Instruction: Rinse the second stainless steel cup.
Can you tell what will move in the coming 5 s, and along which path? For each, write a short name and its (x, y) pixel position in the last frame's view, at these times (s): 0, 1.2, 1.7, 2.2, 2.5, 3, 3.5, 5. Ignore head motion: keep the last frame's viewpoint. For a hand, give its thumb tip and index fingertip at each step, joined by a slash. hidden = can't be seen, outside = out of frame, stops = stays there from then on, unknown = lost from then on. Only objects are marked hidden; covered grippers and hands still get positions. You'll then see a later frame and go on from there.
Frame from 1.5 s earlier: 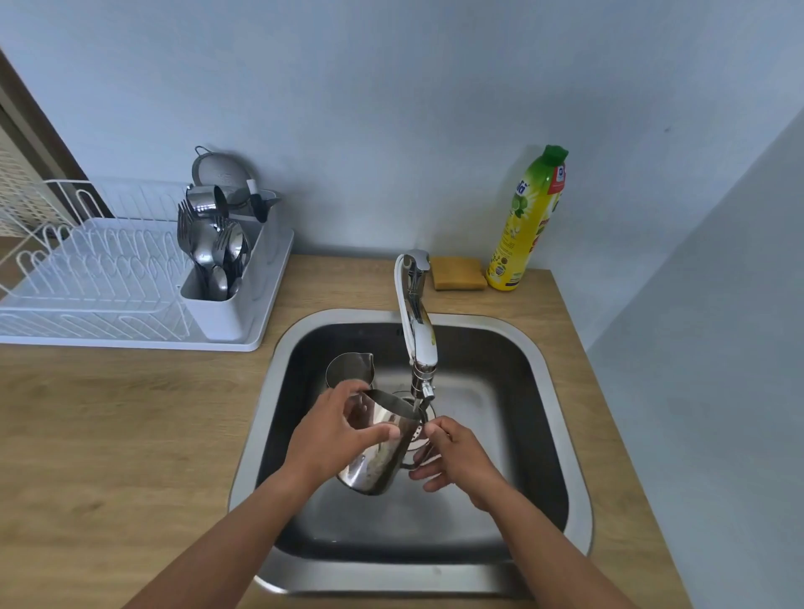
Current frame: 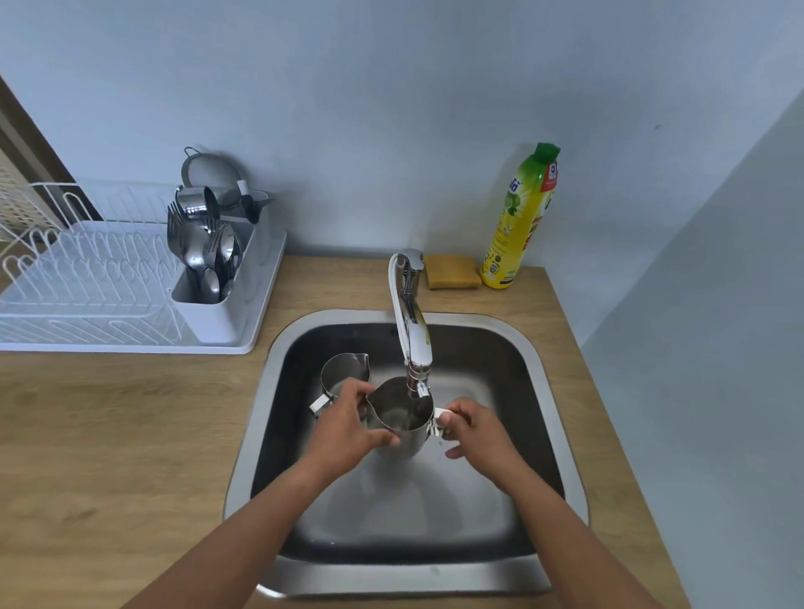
large stainless steel cup: (402, 416) (404, 433) (403, 441) (403, 453) (405, 455) (426, 456) (422, 411) (404, 416)
left hand: (402, 443)/(380, 395) (412, 430)/(384, 392) (410, 404)/(391, 406) (395, 400)/(391, 432) (396, 403)/(389, 435) (412, 455)/(394, 433) (415, 444)/(399, 394) (400, 438)/(381, 394)
right hand: (446, 415)/(442, 422) (451, 419)/(446, 425) (451, 417)/(446, 432) (446, 423)/(446, 447) (445, 423)/(445, 447) (450, 417)/(450, 425) (457, 412)/(458, 419) (450, 416)/(444, 426)

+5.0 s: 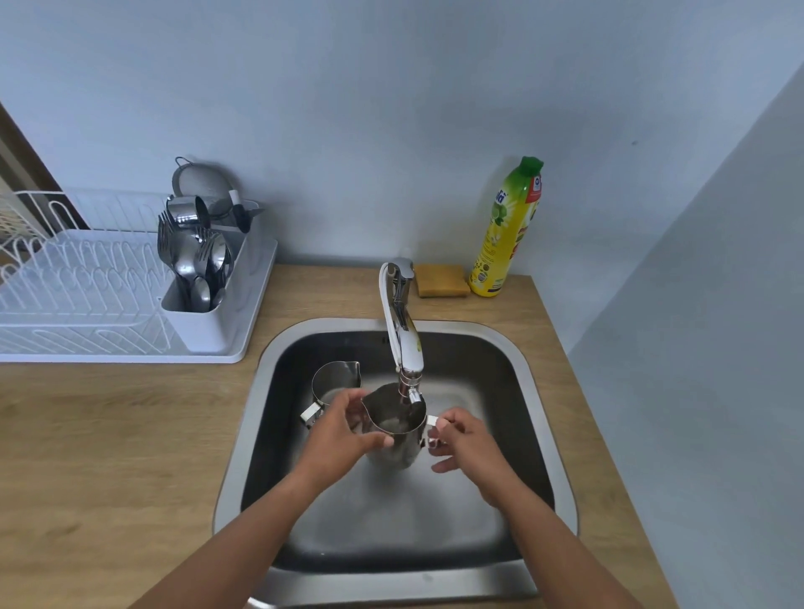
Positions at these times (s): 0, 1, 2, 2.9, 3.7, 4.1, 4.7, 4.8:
large stainless steel cup: (396, 423) (392, 449) (395, 464) (407, 423) (416, 426) (404, 429) (396, 429) (393, 429)
left hand: (392, 445)/(373, 402) (395, 431)/(374, 415) (389, 431)/(377, 436) (398, 445)/(383, 404) (401, 449)/(389, 405) (399, 451)/(381, 399) (397, 442)/(381, 391) (403, 452)/(374, 383)
right hand: (441, 423)/(436, 432) (442, 427)/(432, 435) (438, 426)/(431, 445) (453, 419)/(446, 424) (462, 417)/(455, 422) (450, 418)/(443, 424) (448, 405)/(439, 414) (448, 402)/(438, 414)

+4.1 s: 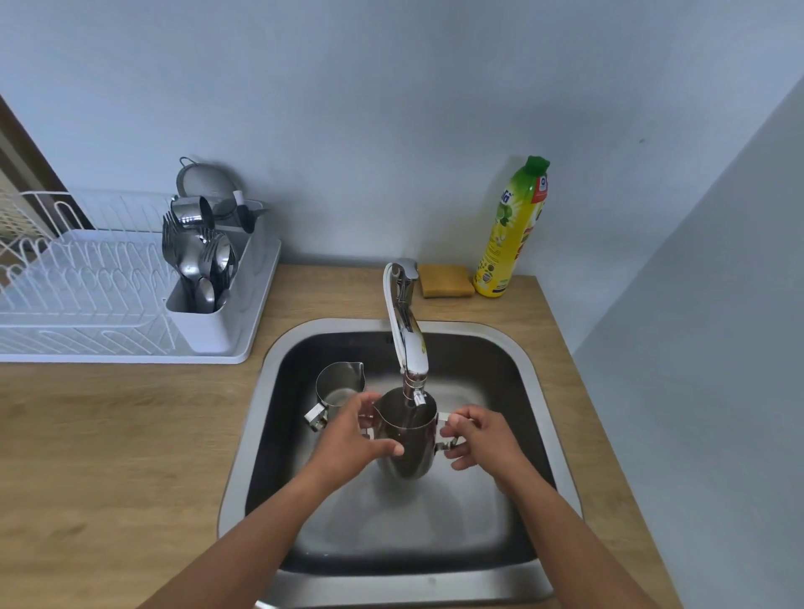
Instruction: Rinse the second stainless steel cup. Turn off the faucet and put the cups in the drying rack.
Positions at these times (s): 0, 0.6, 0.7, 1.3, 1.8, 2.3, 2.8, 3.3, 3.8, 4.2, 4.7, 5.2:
large stainless steel cup: (408, 431) (400, 431) (398, 430) (399, 448) (400, 457) (398, 452) (397, 455) (421, 451) (446, 463) (449, 447) (458, 457) (467, 498)
small stainless steel cup: (339, 389) (339, 389) (339, 389) (339, 389) (339, 389) (339, 389) (339, 389) (338, 400) (334, 424) (337, 434) (331, 456) (328, 508)
left hand: (403, 452)/(385, 400) (402, 443)/(385, 392) (408, 453)/(378, 384) (415, 457)/(388, 435) (396, 424)/(408, 454) (393, 423)/(404, 449) (411, 473)/(389, 439) (337, 423)/(303, 404) (336, 420)/(335, 434) (352, 465)/(352, 458) (326, 490)/(345, 480) (342, 472)/(334, 483)
right hand: (454, 420)/(447, 425) (452, 406)/(444, 416) (452, 403)/(442, 415) (396, 284)/(406, 257) (389, 296)/(404, 275) (424, 309)/(431, 296) (444, 422)/(429, 442) (472, 429)/(453, 434) (456, 442)/(449, 462) (432, 484)/(434, 477) (461, 518)/(442, 485) (485, 498)/(480, 514)

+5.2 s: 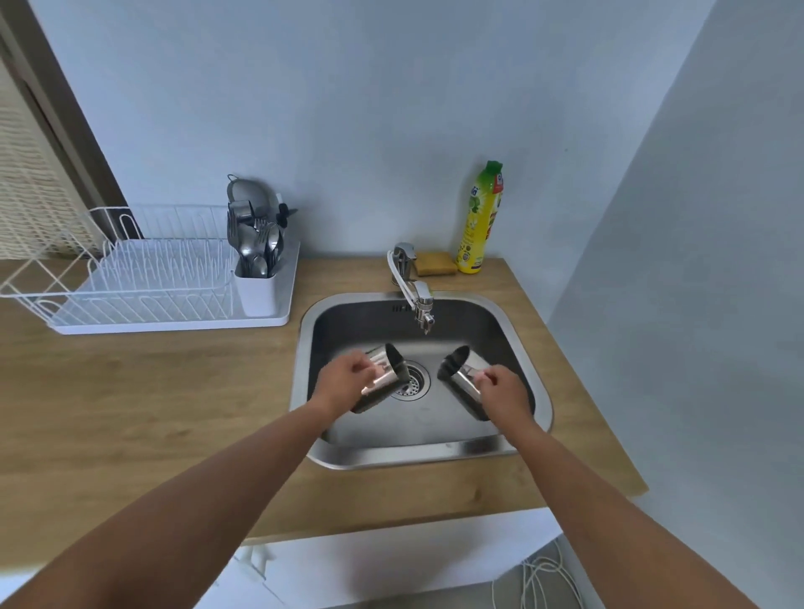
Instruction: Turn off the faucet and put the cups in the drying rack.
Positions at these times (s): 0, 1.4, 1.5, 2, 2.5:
large stainless steel cup: (467, 380) (175, 216) (176, 213) (156, 225) (151, 246)
small stainless steel cup: (378, 375) (13, 215) (12, 210) (62, 220) (99, 242)
left hand: (380, 370)/(374, 378) (28, 236)/(36, 235) (26, 238)/(43, 242) (51, 239)/(86, 237) (68, 273)/(80, 280)
right hand: (479, 378)/(478, 389) (177, 233)/(170, 248) (172, 242)/(168, 256) (159, 256)/(161, 255) (150, 275)/(151, 276)

